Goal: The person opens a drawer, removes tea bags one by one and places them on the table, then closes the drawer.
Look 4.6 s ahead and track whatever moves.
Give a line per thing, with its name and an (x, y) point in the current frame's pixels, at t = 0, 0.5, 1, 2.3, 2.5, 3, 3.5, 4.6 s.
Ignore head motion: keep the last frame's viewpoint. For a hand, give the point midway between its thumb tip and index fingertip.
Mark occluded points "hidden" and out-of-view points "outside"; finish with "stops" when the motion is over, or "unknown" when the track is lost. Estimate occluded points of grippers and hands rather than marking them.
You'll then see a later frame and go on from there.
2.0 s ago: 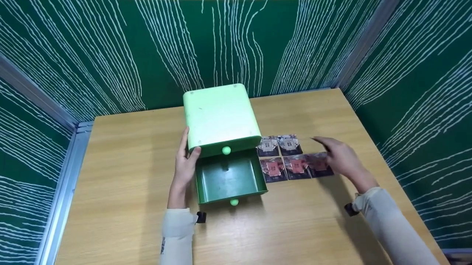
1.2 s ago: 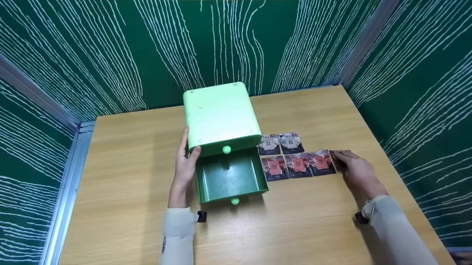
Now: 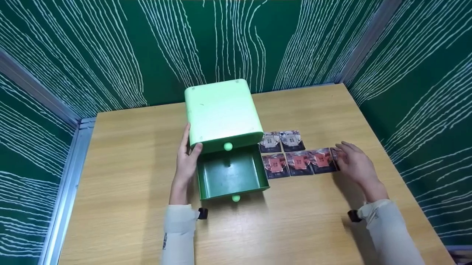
green plastic drawer with knob: (232, 175) (232, 175) (232, 176) (228, 154) stops
green plastic drawer with knob: hidden hidden hidden (228, 163) (227, 162) (228, 164) (230, 177) (230, 182)
teal tea bag: hidden hidden hidden hidden hidden hidden (242, 169) (240, 180)
right hand: (344, 151) (277, 190) (248, 200) (237, 168) (238, 168) (239, 170) (243, 196) (248, 177)

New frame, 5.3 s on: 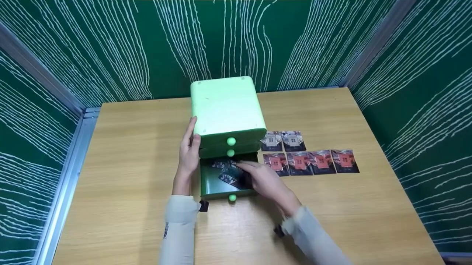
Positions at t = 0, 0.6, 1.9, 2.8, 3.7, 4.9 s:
teal tea bag: (246, 177) (281, 193) (279, 181) stops
teal tea bag: (232, 175) (232, 175) (232, 175) (229, 174) hidden (303, 187)
right hand: (254, 168) (288, 193) (266, 175) (240, 172) (262, 168) (309, 193)

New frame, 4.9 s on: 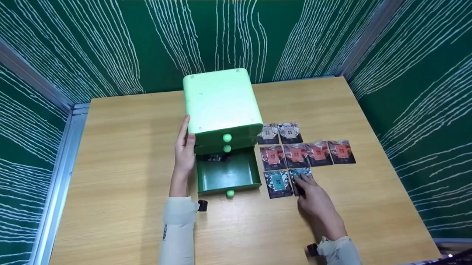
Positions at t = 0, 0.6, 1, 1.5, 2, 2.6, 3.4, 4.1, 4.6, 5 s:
teal tea bag: (218, 158) (218, 158) (218, 158) (219, 157) (221, 157) (249, 173) (321, 180) (325, 178) stops
right hand: (307, 185) (296, 179) (245, 170) (226, 157) (238, 158) (258, 171) (333, 178) (334, 183) (325, 180) (265, 194)

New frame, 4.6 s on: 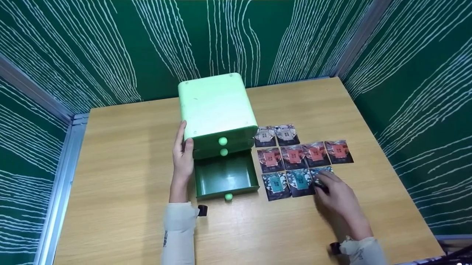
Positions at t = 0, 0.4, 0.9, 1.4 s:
green plastic drawer with knob: (226, 177) (226, 177) (227, 173) (224, 159)
right hand: (323, 181) (263, 197) (241, 191) (235, 166)

